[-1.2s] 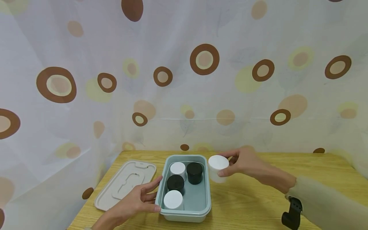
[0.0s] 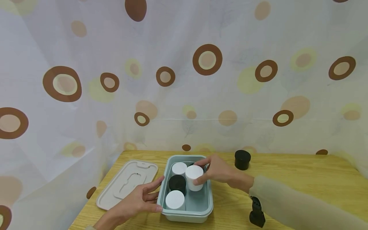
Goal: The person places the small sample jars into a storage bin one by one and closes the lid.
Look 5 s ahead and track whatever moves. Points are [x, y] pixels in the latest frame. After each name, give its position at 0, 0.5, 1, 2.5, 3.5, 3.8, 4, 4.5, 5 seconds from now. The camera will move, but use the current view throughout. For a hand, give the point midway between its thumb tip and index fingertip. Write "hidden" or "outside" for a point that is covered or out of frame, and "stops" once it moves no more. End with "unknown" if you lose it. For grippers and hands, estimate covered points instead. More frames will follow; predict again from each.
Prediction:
small white jar: [194, 177] [194, 179] [195, 182] stops
small black jar: [243, 160] [243, 160] [243, 160] [243, 160] [245, 163] [245, 168] [244, 168] [244, 171] [231, 172]
right hand: [196, 173] [197, 176] [198, 179] [228, 158] [249, 159] [247, 163] [246, 163] [245, 165] [233, 166]

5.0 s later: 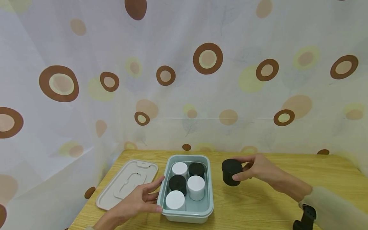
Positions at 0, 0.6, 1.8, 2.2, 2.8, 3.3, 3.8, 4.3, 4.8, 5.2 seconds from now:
small black jar: [232, 172] [211, 179] [195, 194] [195, 196] [195, 198] [195, 199] [196, 202] [196, 205] stops
right hand: [233, 166] [214, 173] [198, 189] [199, 193] [200, 197] [199, 197] [199, 195] [200, 187] [182, 185] [172, 187]

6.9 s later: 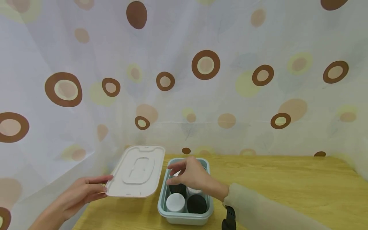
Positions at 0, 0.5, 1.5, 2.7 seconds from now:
white plastic bin lid: [137, 171] [153, 164] [176, 157] [187, 179]
left hand: [119, 181] [134, 175] [158, 165] [175, 167]
right hand: [172, 173] [185, 161] [203, 155] [213, 167]

